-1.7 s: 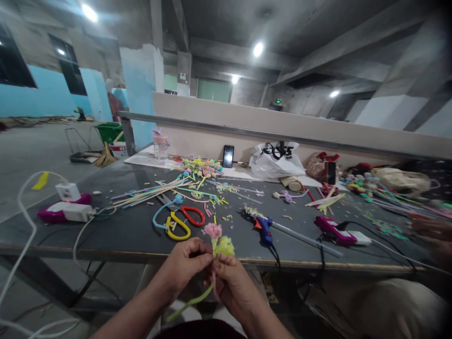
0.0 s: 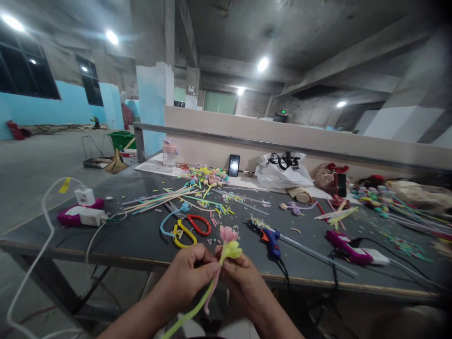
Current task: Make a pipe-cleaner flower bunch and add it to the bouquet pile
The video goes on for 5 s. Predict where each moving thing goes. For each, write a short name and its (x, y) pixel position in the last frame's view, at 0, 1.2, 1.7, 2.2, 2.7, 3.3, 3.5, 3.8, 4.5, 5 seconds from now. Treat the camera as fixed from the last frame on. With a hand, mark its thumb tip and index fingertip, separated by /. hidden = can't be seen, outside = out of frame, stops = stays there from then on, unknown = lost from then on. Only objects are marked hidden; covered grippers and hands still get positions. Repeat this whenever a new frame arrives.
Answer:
pink and yellow pipe-cleaner flower bunch: (225, 256) (242, 301) (210, 300) (244, 288) (231, 305) (201, 269) (216, 301) (218, 308) (202, 278) (229, 257)
left hand: (219, 267)/(215, 276) (214, 291)/(216, 297) (208, 295)/(207, 297) unknown
right hand: (225, 265)/(221, 254) (234, 295)/(228, 298) (228, 305)/(221, 311) (240, 281)/(237, 283) (224, 291)/(224, 292) (219, 285)/(215, 295) (213, 298)/(213, 305) (216, 308)/(217, 311) (217, 291)/(218, 301) (221, 261)/(218, 255)

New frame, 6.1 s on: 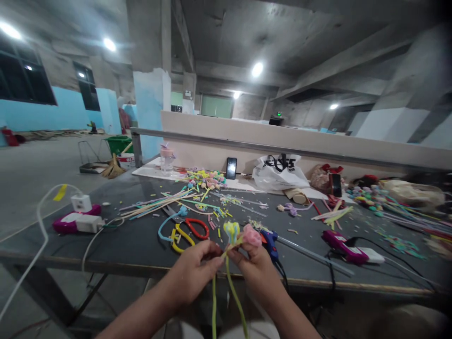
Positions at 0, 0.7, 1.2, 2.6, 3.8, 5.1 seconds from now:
pink and yellow pipe-cleaner flower bunch: (233, 243) (205, 240) (126, 232) (193, 239) (194, 243) (198, 248)
blue pipe-cleaner flower: (172, 218) (172, 218) (168, 216) (179, 272) (192, 260) (199, 258)
left hand: (220, 260)/(224, 259) (207, 256)/(208, 261) (131, 246)/(133, 250) (194, 251)/(193, 255) (195, 259)/(197, 259) (193, 264)/(195, 263)
right hand: (229, 251)/(227, 256) (210, 256)/(209, 252) (184, 212)/(179, 212) (201, 245)/(197, 248) (196, 259)/(196, 251) (194, 264)/(197, 265)

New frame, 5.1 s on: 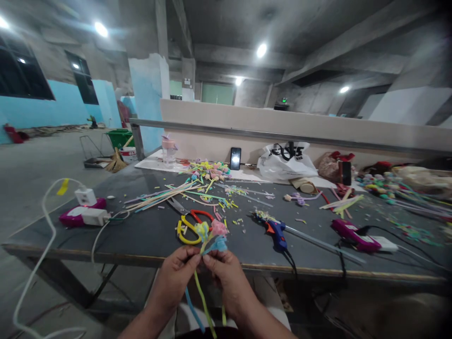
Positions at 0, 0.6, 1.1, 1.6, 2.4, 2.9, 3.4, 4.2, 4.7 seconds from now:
pink and yellow pipe-cleaner flower bunch: (206, 241) (205, 239) (215, 241) (219, 246) (224, 248) (226, 253) (230, 260) (225, 252) (225, 249)
blue pipe-cleaner flower: (208, 250) (207, 247) (215, 253) (218, 258) (223, 261) (225, 265) (234, 269) (231, 261) (231, 259)
left hand: (202, 257)/(204, 256) (202, 255)/(203, 257) (208, 254)/(207, 265) (210, 257)/(203, 267) (215, 260)/(207, 272) (215, 264)/(205, 274) (220, 267)/(210, 280) (216, 259)/(216, 261) (214, 251)/(214, 264)
right hand: (204, 257)/(206, 258) (208, 258)/(205, 262) (211, 262)/(209, 252) (213, 268)/(206, 259) (215, 271)/(211, 260) (217, 275)/(211, 265) (217, 275)/(217, 264) (214, 262)/(221, 263) (212, 258)/(219, 257)

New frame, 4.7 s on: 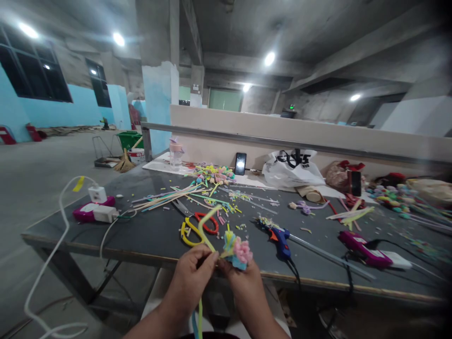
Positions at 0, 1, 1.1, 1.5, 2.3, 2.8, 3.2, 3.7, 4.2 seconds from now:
pink and yellow pipe-cleaner flower bunch: (227, 252) (231, 255) (230, 242) (235, 244) (237, 264) (238, 248) (236, 238) (234, 248) (229, 262)
blue pipe-cleaner flower: (233, 262) (235, 252) (227, 234) (231, 236) (229, 276) (231, 251) (241, 247) (242, 256) (225, 261)
left hand: (217, 253)/(216, 266) (218, 248)/(218, 261) (214, 240)/(214, 248) (215, 254)/(221, 250) (228, 278)/(229, 273) (223, 254)/(220, 262) (214, 259)/(225, 257) (224, 254)/(219, 265) (225, 276)/(224, 279)
right hand: (215, 260)/(222, 259) (224, 262)/(222, 259) (224, 255)/(221, 245) (225, 248)/(224, 241) (231, 273)/(234, 277) (229, 258)/(229, 251) (226, 250)/(222, 245) (226, 257)/(227, 253) (225, 270)/(226, 263)

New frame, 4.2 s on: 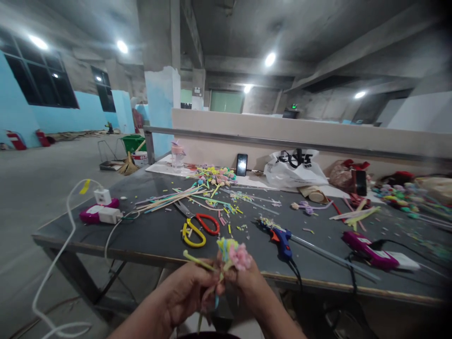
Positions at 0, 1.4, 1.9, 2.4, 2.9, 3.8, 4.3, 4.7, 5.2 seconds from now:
pink and yellow pipe-cleaner flower bunch: (227, 262) (225, 261) (227, 245) (222, 245) (221, 249) (223, 250) (220, 263) (225, 247) (227, 251)
blue pipe-cleaner flower: (223, 260) (216, 257) (226, 244) (228, 250) (227, 254) (226, 258) (215, 279) (219, 244) (221, 248)
left hand: (223, 274)/(222, 278) (217, 276)/(222, 276) (210, 255)/(214, 262) (215, 254)/(211, 261) (217, 264)/(214, 267) (216, 268)/(210, 272) (211, 289)/(215, 291) (203, 255)/(206, 265) (211, 260)/(206, 271)
right hand: (223, 269)/(225, 263) (218, 271)/(215, 273) (216, 251)/(218, 253) (215, 252)/(216, 254) (218, 260)/(217, 258) (218, 263)/(218, 261) unknown

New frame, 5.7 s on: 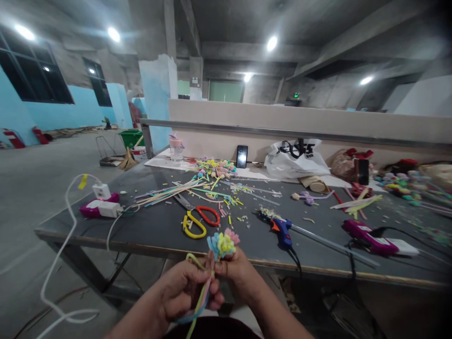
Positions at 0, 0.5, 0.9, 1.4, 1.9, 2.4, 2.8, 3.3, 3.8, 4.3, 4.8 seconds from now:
pink and yellow pipe-cleaner flower bunch: (221, 252) (226, 240) (223, 241) (218, 239) (227, 242) (227, 251) (226, 239) (224, 242) (224, 236) (229, 237) (237, 239)
blue pipe-cleaner flower: (214, 250) (222, 241) (219, 243) (220, 242) (232, 249) (232, 258) (231, 245) (229, 245) (229, 241) (235, 241) (237, 244)
left hand: (211, 274)/(215, 274) (204, 257)/(208, 264) (209, 256)/(205, 263) (210, 255)/(204, 264) (215, 256)/(208, 266) (214, 275)/(220, 272) (215, 253)/(209, 262) (217, 259)/(215, 262) (215, 252)/(213, 256) (222, 251)/(216, 261) (215, 255)/(217, 260)
right hand: (213, 267)/(210, 271) (210, 251)/(213, 248) (209, 255)/(213, 253) (212, 255)/(211, 251) (218, 255)/(218, 252) (219, 268)/(218, 264) (216, 255)/(217, 249) (217, 256)/(218, 256) (216, 255)/(219, 253) (220, 254)/(220, 253) (224, 245)/(222, 255)

